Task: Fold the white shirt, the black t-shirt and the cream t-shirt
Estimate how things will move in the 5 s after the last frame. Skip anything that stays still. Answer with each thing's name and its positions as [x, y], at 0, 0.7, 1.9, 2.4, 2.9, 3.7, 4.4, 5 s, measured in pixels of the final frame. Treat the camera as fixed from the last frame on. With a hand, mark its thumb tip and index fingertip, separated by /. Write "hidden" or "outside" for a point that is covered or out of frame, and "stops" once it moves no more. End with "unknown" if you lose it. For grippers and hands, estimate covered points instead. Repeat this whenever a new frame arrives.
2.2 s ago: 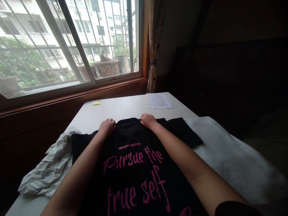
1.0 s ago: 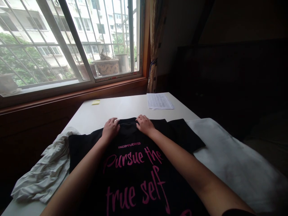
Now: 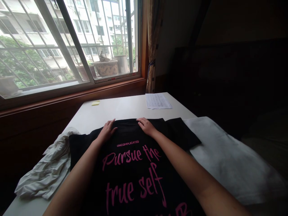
left hand: [116, 128]/[116, 119] [113, 128]/[116, 124] [124, 133]/[127, 127] [124, 133]/[126, 127] [125, 130]/[128, 124] [160, 132]/[161, 125] [155, 121]/[157, 118] [153, 127]/[153, 118]
right hand: [139, 123]/[135, 121] [140, 124]/[137, 122] [177, 122]/[181, 119] unknown

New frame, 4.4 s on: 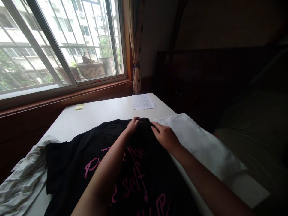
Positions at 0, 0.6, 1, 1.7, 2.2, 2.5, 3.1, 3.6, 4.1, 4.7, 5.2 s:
black t-shirt with pink lettering: [122, 186] [121, 186] [120, 187] [120, 187] [120, 187] [120, 187] [123, 185] [121, 186] [120, 189] [116, 191] [118, 188]
left hand: [139, 121]/[141, 118] [137, 127]/[138, 118] [146, 130]/[148, 123] [147, 128]/[148, 121] [139, 132]/[141, 122] [95, 142]/[98, 133] [56, 153]/[52, 146] [47, 145]/[42, 147] [52, 138]/[49, 141] [46, 144]/[44, 127] [22, 167]/[28, 151]
right hand: [153, 127]/[149, 122] [156, 143]/[152, 137] [155, 160]/[152, 146] unknown

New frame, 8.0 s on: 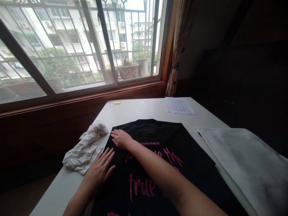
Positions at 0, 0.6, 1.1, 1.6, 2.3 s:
left hand: [113, 166]/[115, 153] [115, 173]/[119, 158] [110, 163]/[114, 155] [116, 130]/[116, 126] [120, 122]/[120, 122]
right hand: [113, 139]/[110, 135] [112, 137]/[111, 130] [131, 131]/[129, 130] [177, 124]/[175, 120] [177, 122]/[176, 121]

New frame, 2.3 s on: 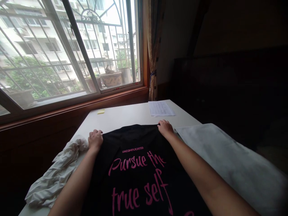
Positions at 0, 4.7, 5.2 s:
black t-shirt with pink lettering: [141, 192] [154, 193] [148, 174]
left hand: [102, 134]/[103, 133] [115, 138]/[114, 137] [97, 136]/[96, 138]
right hand: [159, 125]/[158, 124] outside/[270, 195] unknown

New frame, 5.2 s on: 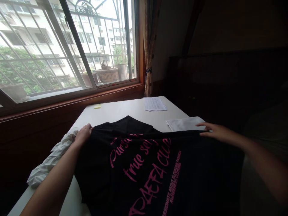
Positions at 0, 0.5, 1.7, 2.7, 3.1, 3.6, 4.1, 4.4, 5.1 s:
black t-shirt with pink lettering: [140, 160] [142, 152] [141, 162] [138, 164] [140, 163] [138, 154] [138, 151] [138, 150] [139, 147]
left hand: [94, 128]/[93, 130] [89, 150]/[84, 140] [66, 178]/[67, 165] [122, 119]/[119, 117] [118, 115]/[117, 116] [109, 111]/[107, 112] [106, 115]/[105, 114] [102, 131]/[101, 126] [70, 187]/[66, 173]

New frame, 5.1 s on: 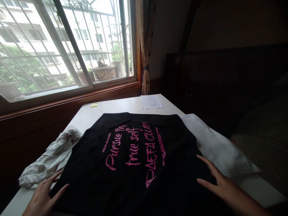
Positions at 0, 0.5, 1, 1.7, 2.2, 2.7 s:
right hand: [199, 176]/[198, 157] [218, 193]/[207, 176] [216, 180]/[210, 174] [156, 127]/[157, 121] [161, 120]/[166, 118] [163, 120]/[165, 117]

